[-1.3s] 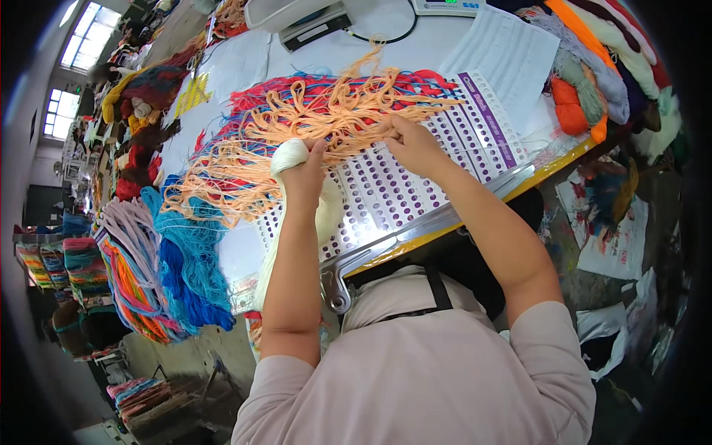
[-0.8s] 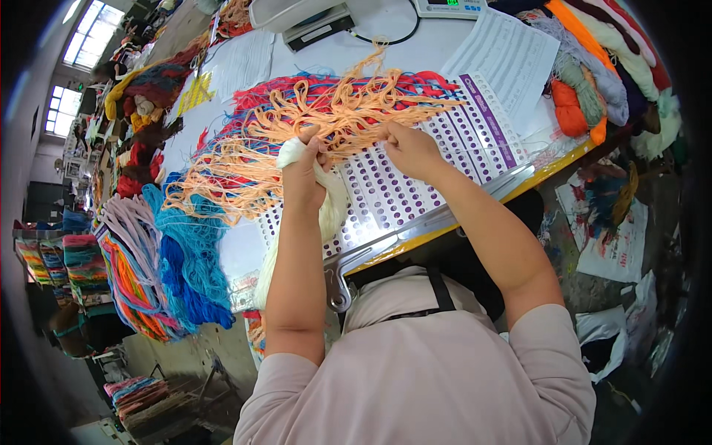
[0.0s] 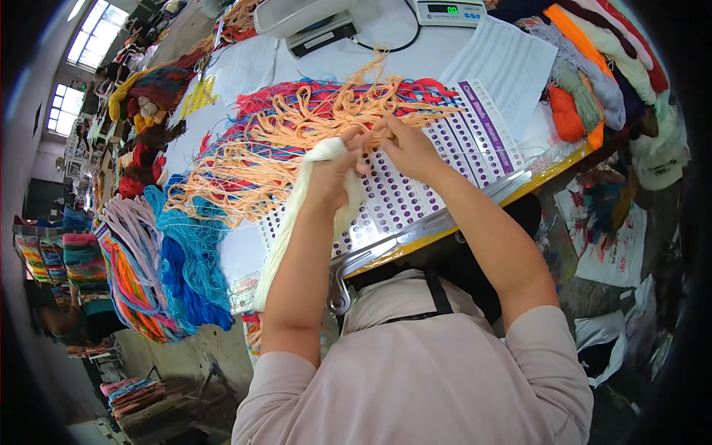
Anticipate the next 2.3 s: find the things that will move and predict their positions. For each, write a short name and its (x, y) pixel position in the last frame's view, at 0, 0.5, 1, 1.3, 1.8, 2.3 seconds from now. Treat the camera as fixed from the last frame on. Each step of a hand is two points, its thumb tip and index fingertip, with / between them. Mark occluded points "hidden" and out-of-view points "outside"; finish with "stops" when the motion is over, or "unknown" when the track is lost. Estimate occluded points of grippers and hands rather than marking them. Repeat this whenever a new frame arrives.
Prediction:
cream-white yarn skein: (327, 151) (244, 197) (319, 191) (321, 195) (317, 198) (253, 184)
left hand: (358, 152)/(358, 130) (220, 146)/(219, 133) (303, 148)/(333, 129) (315, 160)/(346, 137) (307, 163)/(338, 148) (295, 147)/(297, 134)
right hand: (385, 143)/(380, 134) (387, 148)/(381, 141) (326, 162)/(327, 161) (339, 169)/(337, 173) (369, 159)/(363, 156) (525, 80)/(524, 75)

